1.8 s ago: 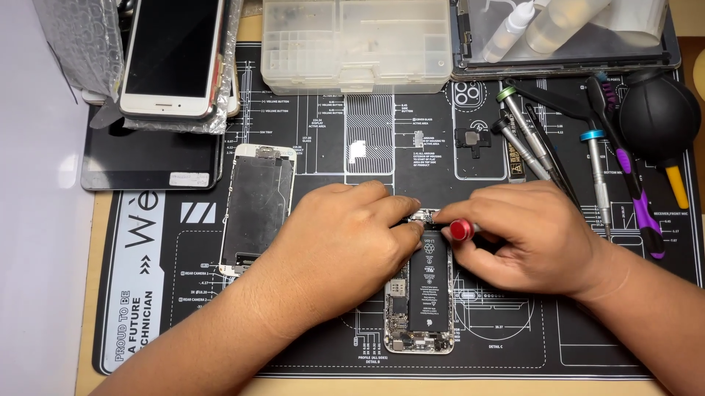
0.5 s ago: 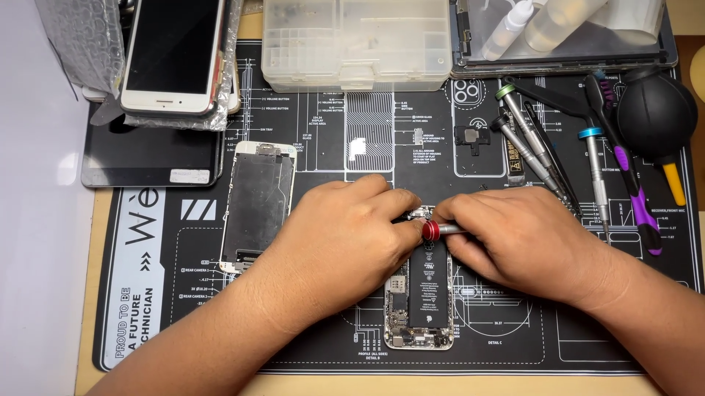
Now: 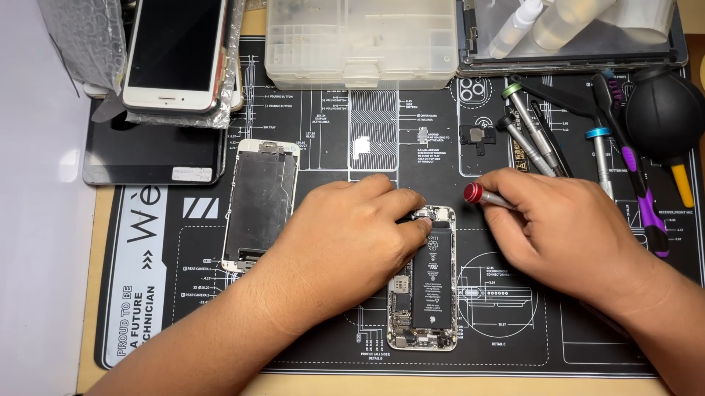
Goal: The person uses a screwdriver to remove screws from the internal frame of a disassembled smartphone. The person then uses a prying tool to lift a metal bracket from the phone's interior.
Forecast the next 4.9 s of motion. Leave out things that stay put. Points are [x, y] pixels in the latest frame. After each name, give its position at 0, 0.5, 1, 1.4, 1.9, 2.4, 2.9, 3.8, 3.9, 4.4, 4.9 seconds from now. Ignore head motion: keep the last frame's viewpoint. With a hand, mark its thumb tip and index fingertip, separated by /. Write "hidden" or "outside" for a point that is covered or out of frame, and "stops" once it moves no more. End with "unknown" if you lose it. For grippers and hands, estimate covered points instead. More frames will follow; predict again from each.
red-capped precision screwdriver: [488, 197] [572, 151] [535, 145] [534, 145] [539, 146] [541, 147] [536, 147] [546, 153] [550, 144] [538, 138] [534, 140]
left hand: [409, 236]/[413, 232] [403, 234]/[412, 232] [409, 235]/[411, 233] [407, 237]/[415, 231] [408, 236]/[412, 232] [410, 234]/[412, 232] [406, 234]/[412, 230] [407, 237]/[432, 223] stops
right hand: [495, 203]/[477, 190] [568, 150]/[588, 126] [510, 161]/[587, 89] [507, 163]/[577, 93] [515, 159]/[584, 94] [518, 160]/[591, 93] [511, 162]/[581, 96] [523, 161]/[607, 104] [527, 153]/[608, 90] [516, 149]/[585, 79] [512, 152]/[582, 80]

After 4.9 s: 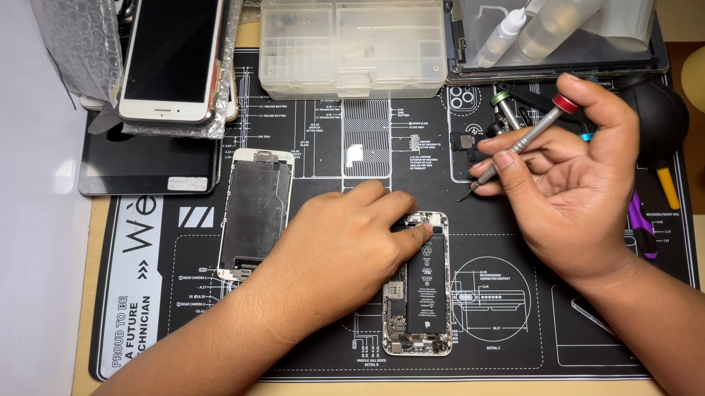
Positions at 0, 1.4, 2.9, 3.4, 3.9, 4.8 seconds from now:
red-capped precision screwdriver: [520, 146] [528, 146] [514, 192] [460, 247] [440, 240] [499, 200]
left hand: [399, 242]/[424, 229] [397, 245]/[425, 228] [397, 245]/[410, 237] stops
right hand: [499, 158]/[563, 89] [504, 157]/[579, 87] [498, 203]/[570, 150] [453, 239]/[443, 233] [451, 243]/[448, 233] [501, 211]/[486, 202]

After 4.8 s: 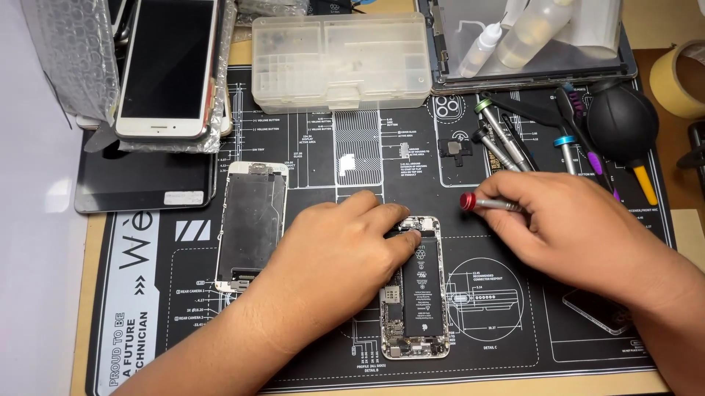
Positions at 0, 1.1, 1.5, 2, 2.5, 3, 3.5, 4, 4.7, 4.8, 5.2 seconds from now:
red-capped precision screwdriver: [487, 204] [526, 155] [523, 157] [522, 156] [523, 157] [522, 154] [523, 155] [524, 156] [524, 155] [524, 157] [517, 163]
right hand: [489, 214]/[475, 206] [503, 168]/[563, 104] [499, 168]/[561, 108] [497, 165]/[560, 108] [503, 161]/[564, 104] [501, 162]/[561, 103] [501, 164]/[561, 105] [501, 165]/[563, 105] [502, 164]/[562, 104] [503, 164]/[561, 105] [495, 171]/[555, 109]

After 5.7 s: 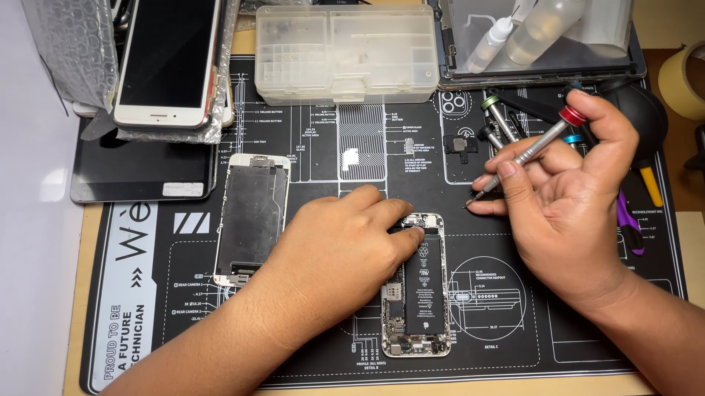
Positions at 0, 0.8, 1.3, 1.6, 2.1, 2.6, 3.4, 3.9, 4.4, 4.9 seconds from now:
red-capped precision screwdriver: [524, 158] [526, 161] [524, 159] [524, 159] [522, 158] [522, 160] [522, 159] [516, 178] [487, 193] [484, 193]
right hand: [502, 166]/[564, 105] [515, 167]/[569, 106] [507, 164]/[569, 106] [506, 162]/[569, 106] [502, 165]/[564, 108] [498, 166]/[565, 109] [498, 161]/[569, 108] [486, 181]/[574, 141] [463, 197]/[537, 158] [461, 200]/[530, 159]

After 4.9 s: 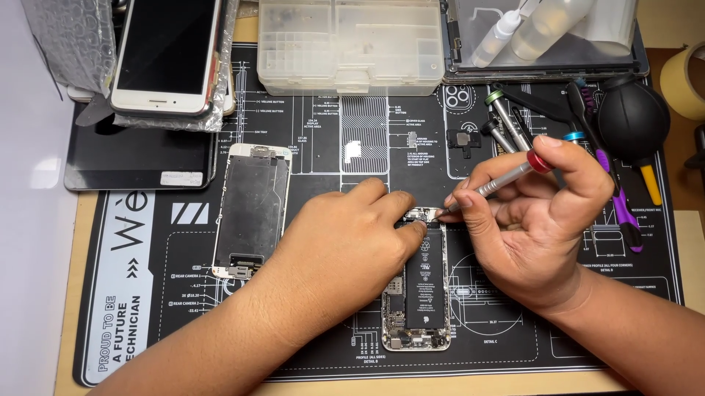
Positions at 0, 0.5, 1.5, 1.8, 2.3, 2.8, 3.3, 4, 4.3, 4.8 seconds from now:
red-capped precision screwdriver: [490, 187] [484, 194] [485, 187] [486, 187] [486, 187] [491, 193] [485, 197] [470, 213] [466, 214] [460, 214]
left hand: [399, 239]/[404, 237] [398, 238]/[405, 236] [405, 237]/[412, 228] [406, 236]/[411, 228] [401, 238]/[411, 229] [421, 236]/[423, 224] [421, 234]/[419, 228] [396, 238]/[398, 242] stops
right hand: [466, 194]/[539, 152] [460, 206]/[528, 163] [461, 200]/[526, 151] [462, 198]/[528, 149] [462, 197]/[529, 151] [466, 199]/[541, 162] [459, 205]/[530, 170] [448, 223]/[506, 209] [452, 222]/[498, 209] [459, 225]/[488, 204]

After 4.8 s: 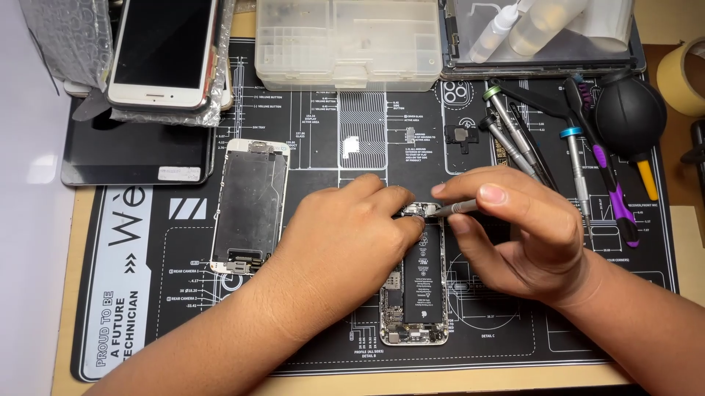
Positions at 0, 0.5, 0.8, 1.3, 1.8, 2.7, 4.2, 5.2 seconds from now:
red-capped precision screwdriver: [458, 207] [459, 206] [461, 204] [455, 206] [455, 209] [457, 204] [520, 144] [510, 138]
black rubber air blower with yellow nozzle: [630, 116] [630, 116] [630, 116] [630, 116] [630, 116] [630, 116] [645, 101] [651, 100]
left hand: [397, 233]/[394, 242] [398, 233]/[397, 237] [396, 232]/[397, 238] [395, 234]/[395, 240] [397, 234]/[396, 240] [419, 238]/[397, 234] [421, 240]/[406, 228] [420, 240]/[408, 228]
right hand: [458, 219]/[487, 196] [445, 216]/[485, 195] [451, 212]/[487, 191] [460, 210]/[482, 187] [442, 219]/[478, 195] [452, 217]/[492, 184] [509, 154]/[574, 101] [502, 143]/[563, 91]

